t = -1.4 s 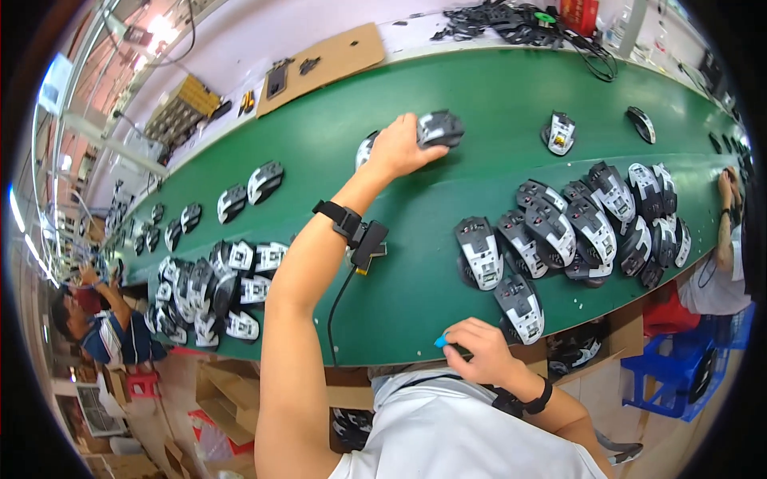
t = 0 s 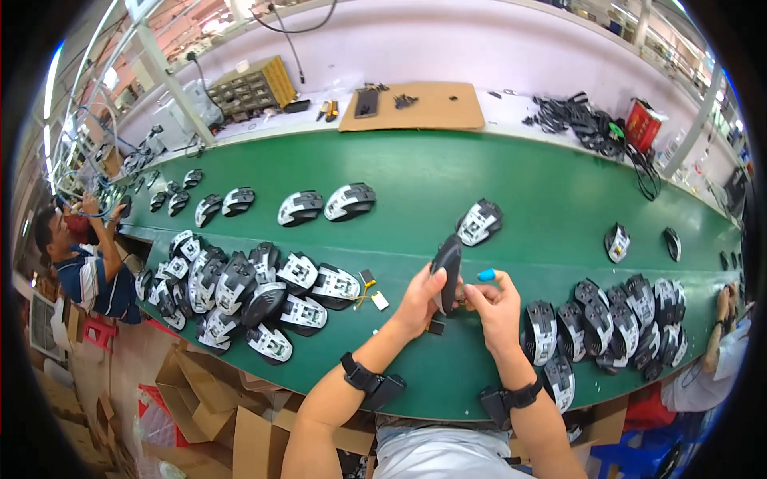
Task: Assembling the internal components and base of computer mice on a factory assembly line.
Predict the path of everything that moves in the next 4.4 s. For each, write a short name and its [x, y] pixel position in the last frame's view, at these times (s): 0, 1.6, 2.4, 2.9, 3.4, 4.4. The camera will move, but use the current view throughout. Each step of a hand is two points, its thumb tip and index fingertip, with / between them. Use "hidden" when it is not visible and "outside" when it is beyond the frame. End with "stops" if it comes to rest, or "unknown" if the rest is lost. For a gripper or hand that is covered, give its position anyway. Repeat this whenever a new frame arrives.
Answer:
black and white mouse body: [447, 271] [455, 257] [457, 280] [431, 268] [424, 272] [446, 282]
small battery with yellow tape and wires: [469, 305] [464, 325] [470, 321] [473, 319] [482, 315] [499, 306]
left hand: [435, 270]/[456, 268] [465, 278]/[448, 242] [469, 302]/[460, 272] [407, 258]/[434, 257] [423, 272]/[438, 250] [446, 298]/[459, 270]
right hand: [465, 290]/[477, 281] [451, 294]/[451, 293] [473, 289]/[477, 285] [473, 287]/[467, 290] [467, 296]/[465, 300] [482, 286]/[485, 288]

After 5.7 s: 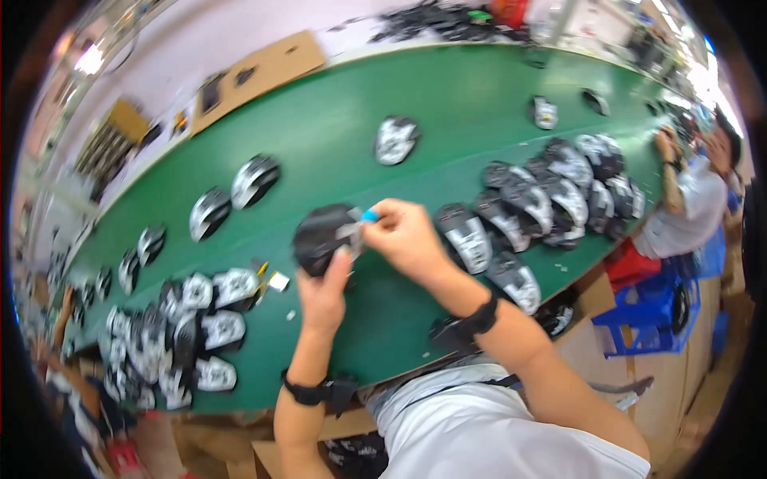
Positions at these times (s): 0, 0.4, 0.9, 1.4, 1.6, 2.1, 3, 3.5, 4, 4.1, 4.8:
black and white mouse body: [327, 238] [309, 234] [304, 232] [307, 232] [310, 231] [313, 233] [317, 234] [323, 237] [302, 233] [300, 234] [309, 232]
small battery with yellow tape and wires: hidden hidden hidden [388, 239] [391, 235] [392, 233] hidden hidden [369, 254] [367, 254] hidden
left hand: [340, 251]/[336, 232] [310, 237]/[329, 221] [305, 233]/[329, 224] [305, 236]/[327, 224] [308, 236]/[328, 224] [312, 236]/[330, 224] [322, 240]/[330, 223] [341, 245]/[343, 240] [297, 237]/[318, 222] [297, 237]/[318, 222] [310, 235]/[325, 221]

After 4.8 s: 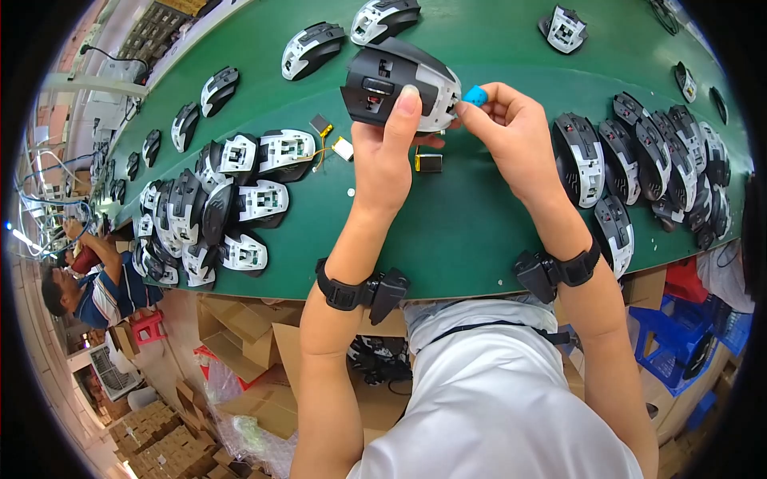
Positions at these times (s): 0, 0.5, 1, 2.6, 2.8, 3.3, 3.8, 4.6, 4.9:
black and white mouse body: [401, 87] [409, 93] [411, 95] [401, 94] [385, 93] [388, 106] [400, 110] [406, 101] [393, 100]
small battery with yellow tape and wires: hidden hidden hidden [460, 160] [449, 131] [424, 165] [449, 130] [489, 74] [445, 123]
left hand: [405, 89]/[424, 80] [424, 104]/[431, 93] [422, 108]/[431, 90] [396, 88]/[428, 104] [357, 74]/[418, 91] [374, 81]/[418, 103] [398, 79]/[426, 111] [390, 92]/[435, 90] [357, 84]/[425, 85]
right hand: [459, 105]/[464, 111] [461, 113]/[465, 115] [457, 112]/[462, 117] [447, 128]/[443, 118] [461, 102]/[462, 85] [439, 147]/[434, 124] [440, 154]/[444, 140] [494, 81]/[501, 68] [445, 143]/[446, 107]

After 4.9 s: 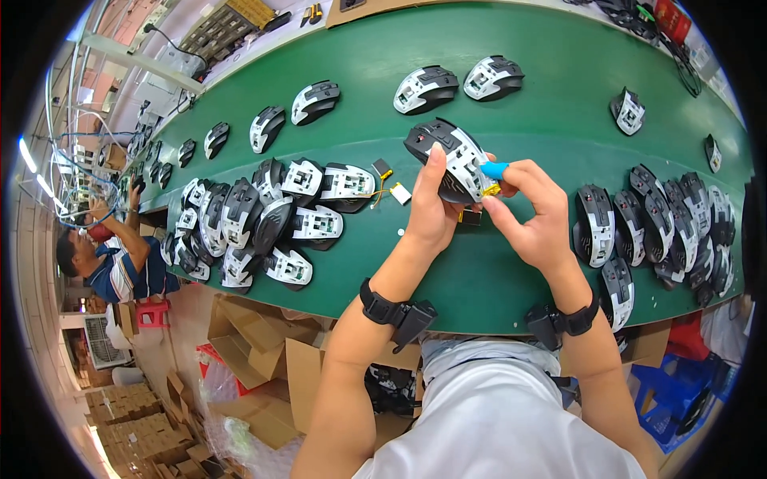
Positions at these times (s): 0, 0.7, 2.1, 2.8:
black and white mouse body: [451, 160] [443, 161] [438, 163] [641, 104]
small battery with yellow tape and wires: [490, 187] [485, 196] [460, 179] hidden
left hand: [424, 142]/[477, 150] [411, 145]/[461, 130] [406, 141]/[456, 142] [456, 412]/[555, 317]
right hand: [488, 203]/[492, 174] [490, 203]/[482, 182] [482, 207]/[475, 194] [637, 110]/[645, 95]

